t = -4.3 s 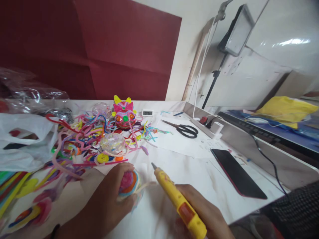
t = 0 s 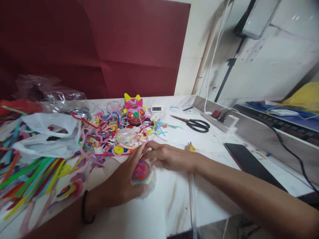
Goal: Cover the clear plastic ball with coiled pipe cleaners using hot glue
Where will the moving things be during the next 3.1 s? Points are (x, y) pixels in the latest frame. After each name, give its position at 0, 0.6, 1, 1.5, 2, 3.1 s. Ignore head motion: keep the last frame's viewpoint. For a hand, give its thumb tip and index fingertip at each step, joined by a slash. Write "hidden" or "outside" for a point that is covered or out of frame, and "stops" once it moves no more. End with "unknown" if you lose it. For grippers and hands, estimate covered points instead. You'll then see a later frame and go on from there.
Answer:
left hand: (143, 184)/(143, 145) (140, 201)/(139, 159) (140, 198)/(138, 157) (146, 185)/(150, 167) (148, 184)/(150, 165) (147, 181)/(150, 166)
right hand: (151, 166)/(139, 166) (148, 174)/(139, 169) (152, 173)/(146, 167) (156, 179)/(152, 170) (155, 175)/(153, 171) (156, 179)/(153, 168)

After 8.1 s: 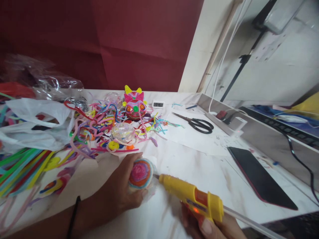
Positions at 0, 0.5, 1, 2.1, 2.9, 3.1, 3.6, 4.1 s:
yellow hot glue gun: hidden hidden (196, 194) (200, 176) (200, 176) (200, 176) (200, 176) (188, 169)
left hand: (142, 188)/(142, 156) (142, 188)/(143, 157) (137, 188)/(143, 161) (136, 188)/(144, 166) (135, 189)/(146, 169) (139, 188)/(147, 171) (138, 184)/(144, 169) (134, 184)/(145, 162)

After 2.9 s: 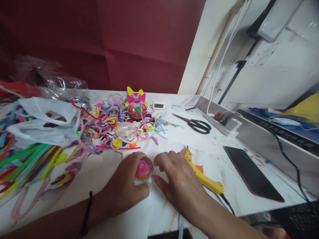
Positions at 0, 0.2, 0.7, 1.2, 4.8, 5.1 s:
yellow hot glue gun: (198, 172) (198, 172) (198, 172) (187, 166) (191, 171) (191, 171)
pink pipe cleaner: hidden hidden hidden hidden (165, 107) (169, 131)
left hand: (138, 182)/(148, 164) (142, 181)/(149, 166) (141, 177)/(147, 165) (138, 178)/(147, 158) (135, 179)/(146, 156) (136, 179)/(145, 156)
right hand: (160, 175)/(155, 170) (159, 175)/(155, 167) (171, 176)/(170, 174) (196, 182)/(192, 181) (159, 116)/(159, 120) (170, 137)/(169, 152)

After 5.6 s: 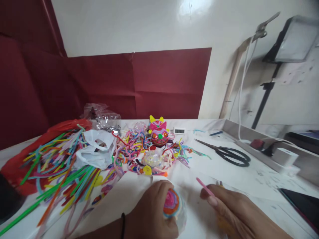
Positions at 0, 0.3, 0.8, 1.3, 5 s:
clear plastic ball with coiled pipe cleaners: (172, 206) (172, 205) (173, 204) (173, 205) (175, 216)
pink pipe cleaner: (206, 189) (206, 196) (205, 219) (205, 217) (208, 225)
left hand: (167, 224)/(174, 191) (167, 218)/(175, 192) (167, 217)/(177, 193) (168, 215)/(177, 189) (165, 206)/(157, 231)
right hand: (208, 200)/(207, 211) (208, 206)/(212, 224) (209, 225)/outside (209, 224)/(203, 232) (260, 235)/outside

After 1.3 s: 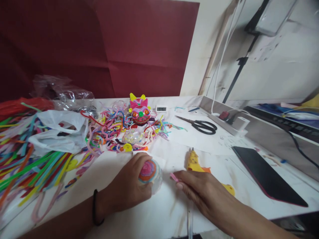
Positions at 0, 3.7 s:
clear plastic ball with coiled pipe cleaners: (150, 174) (148, 183)
left hand: (145, 182)/(153, 160) (137, 177)/(130, 199)
right hand: (177, 182)/(173, 188) (213, 182)/(214, 195)

